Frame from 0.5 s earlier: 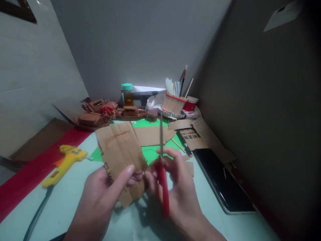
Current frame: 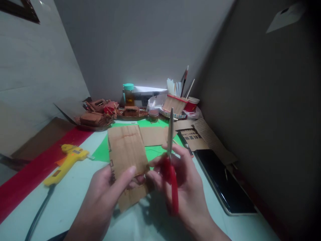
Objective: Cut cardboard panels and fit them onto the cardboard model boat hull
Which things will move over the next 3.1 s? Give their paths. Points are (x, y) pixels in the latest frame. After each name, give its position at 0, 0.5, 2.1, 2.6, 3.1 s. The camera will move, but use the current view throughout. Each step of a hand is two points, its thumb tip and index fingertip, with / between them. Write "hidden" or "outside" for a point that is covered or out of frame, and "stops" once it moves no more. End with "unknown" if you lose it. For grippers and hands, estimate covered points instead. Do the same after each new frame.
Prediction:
rectangular cardboard panel with window cutout: (128, 165) (129, 166) (139, 177) (140, 183) (151, 147)
red-handled scissors: (170, 164) (162, 168) (185, 154) (181, 158) (198, 154)
left hand: (138, 165)/(138, 164) (137, 165)/(138, 171) (144, 169)/(142, 174) unknown
right hand: (150, 171)/(162, 148) (146, 177)/(156, 149) (167, 149)/(172, 146) (160, 160)/(165, 149) (180, 143)/(184, 140)

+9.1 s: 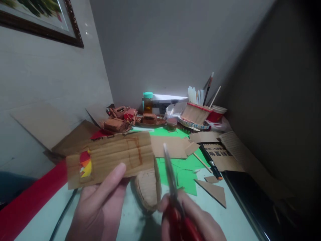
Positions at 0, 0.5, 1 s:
rectangular cardboard panel with window cutout: hidden (157, 174) (166, 197)
red-handled scissors: hidden (220, 185) (228, 180)

